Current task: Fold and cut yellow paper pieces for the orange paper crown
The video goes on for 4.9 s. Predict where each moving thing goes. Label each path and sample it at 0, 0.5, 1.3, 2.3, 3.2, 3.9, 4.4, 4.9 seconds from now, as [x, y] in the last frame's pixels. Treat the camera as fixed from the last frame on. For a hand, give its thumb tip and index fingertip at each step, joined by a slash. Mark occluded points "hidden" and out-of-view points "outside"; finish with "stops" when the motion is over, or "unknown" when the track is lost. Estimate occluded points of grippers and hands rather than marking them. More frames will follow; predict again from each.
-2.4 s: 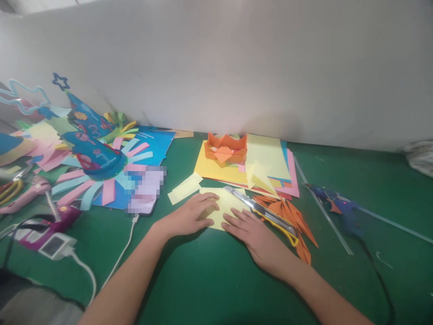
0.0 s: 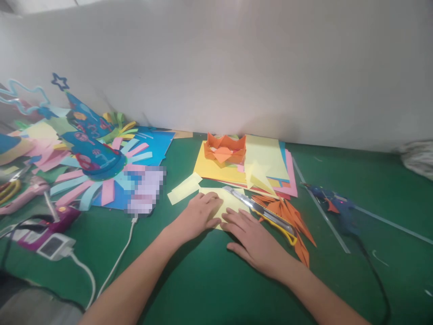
folded pale yellow paper sheet: [221, 213] [224, 215] [229, 216] [219, 219] [222, 229] stops
left hand: [220, 219]/[225, 206] [220, 220]/[225, 205] [220, 218]/[230, 209] [220, 201]/[213, 204] [215, 195]/[209, 205] [213, 193]/[210, 199] [212, 191]/[210, 198] [211, 191]/[206, 197]
right hand: [227, 243]/[219, 227] [247, 223]/[236, 216] [243, 225]/[240, 205] [233, 194]/[231, 189] [225, 210]/[232, 221] [226, 212]/[232, 224] stops

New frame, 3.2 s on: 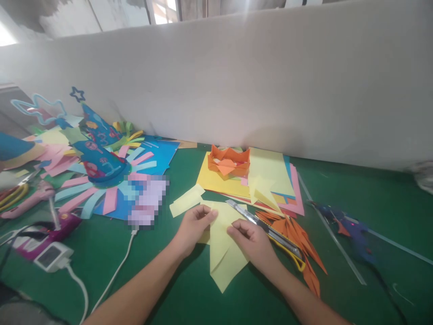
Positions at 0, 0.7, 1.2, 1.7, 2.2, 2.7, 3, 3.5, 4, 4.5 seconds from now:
left hand: [218, 210]/[211, 220] [216, 208]/[212, 213] [215, 206]/[212, 213] [214, 206]/[209, 212] [211, 203]/[208, 211] [210, 203]/[207, 210] [212, 203]/[207, 203] [213, 206]/[205, 207] [216, 209]/[207, 207] [219, 212]/[208, 210]

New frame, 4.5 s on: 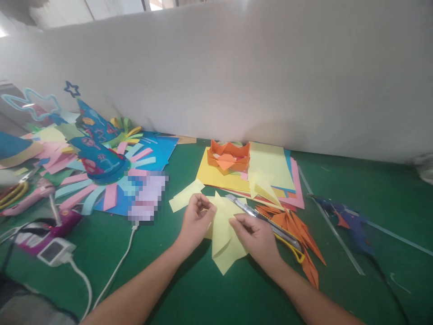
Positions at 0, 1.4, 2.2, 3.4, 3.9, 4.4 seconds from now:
folded pale yellow paper sheet: [225, 235] [222, 230] [225, 254] [221, 239] [225, 206] [223, 235]
left hand: [218, 207]/[207, 205] [216, 207]/[212, 212] [226, 235]/[223, 234] [192, 240]/[196, 240] [205, 205]/[202, 208] [211, 207]/[207, 206]
right hand: [232, 220]/[233, 229] [234, 220]/[233, 227] [234, 220]/[250, 236] [243, 211]/[249, 231] [233, 219]/[230, 214] [241, 216]/[233, 205]

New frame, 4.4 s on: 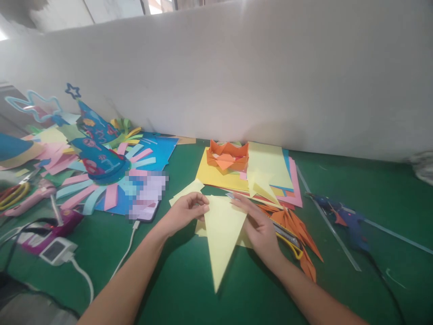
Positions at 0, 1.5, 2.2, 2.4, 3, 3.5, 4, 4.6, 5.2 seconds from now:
folded pale yellow paper sheet: [222, 233] [221, 231] [221, 231] [220, 232] [222, 236] [225, 238] [224, 240] [225, 241] [228, 241]
left hand: [211, 206]/[207, 205] [200, 225]/[204, 232] [198, 224]/[197, 236] [206, 229]/[209, 235] [225, 254]/[228, 257] [232, 253]/[224, 246] [230, 253]/[224, 227] [231, 252]/[225, 226] [231, 253]/[227, 220]
right hand: [240, 214]/[232, 204] [233, 228]/[224, 224] [237, 235]/[220, 224] [239, 236]/[222, 225] [239, 248]/[223, 233] [238, 252]/[224, 233] [238, 252]/[224, 232] [236, 249]/[221, 232] [239, 244]/[232, 230]

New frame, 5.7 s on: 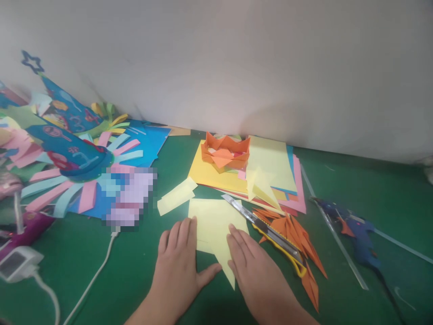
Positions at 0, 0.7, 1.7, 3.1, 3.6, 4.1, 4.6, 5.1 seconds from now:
folded pale yellow paper sheet: [218, 247] [217, 249] [199, 239] stops
yellow utility knife: [268, 232] [261, 227] [243, 264] [247, 254] [245, 258] [247, 253] [246, 250] [241, 261]
left hand: [217, 259]/[196, 220] [212, 251]/[199, 219] [185, 257]/[199, 215] [187, 260]/[208, 236] [188, 258]/[202, 221] [188, 258]/[199, 235] [188, 259]/[196, 238] [199, 243]/[198, 232]
right hand: [229, 257]/[225, 236] [256, 243]/[244, 230] [251, 280]/[231, 270] [250, 261]/[234, 247] [245, 265]/[229, 252] [238, 253]/[223, 238] [241, 253]/[226, 239] [231, 258]/[216, 241]

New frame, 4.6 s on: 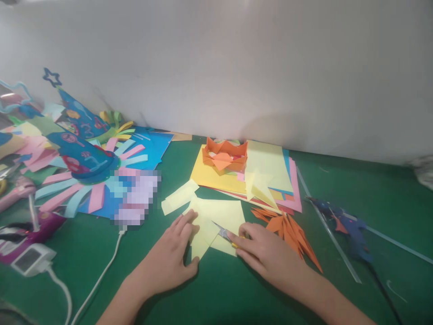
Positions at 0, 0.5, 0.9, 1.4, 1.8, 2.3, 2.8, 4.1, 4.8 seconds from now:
folded pale yellow paper sheet: [203, 237] [201, 237] [200, 237] [202, 236] [201, 239] [202, 236] [204, 235] [202, 232] [200, 254]
yellow utility knife: [246, 247] [242, 258] [241, 256] [243, 255] [240, 250] [243, 245] [241, 241] [231, 217] [235, 220]
left hand: [191, 256]/[199, 235] [202, 240]/[201, 230] [198, 232]/[201, 236] [203, 237]/[201, 234] [197, 229]/[203, 230] [199, 237]/[199, 238] [199, 236]/[200, 237] [199, 232]/[201, 234] [172, 201]/[163, 201]
right hand: [241, 249]/[227, 237] [232, 253]/[217, 239] [234, 254]/[219, 242] [237, 256]/[221, 243] [232, 253]/[219, 240] [233, 247]/[220, 234] [231, 242]/[220, 232] [224, 220]/[217, 207] [207, 262]/[200, 258]

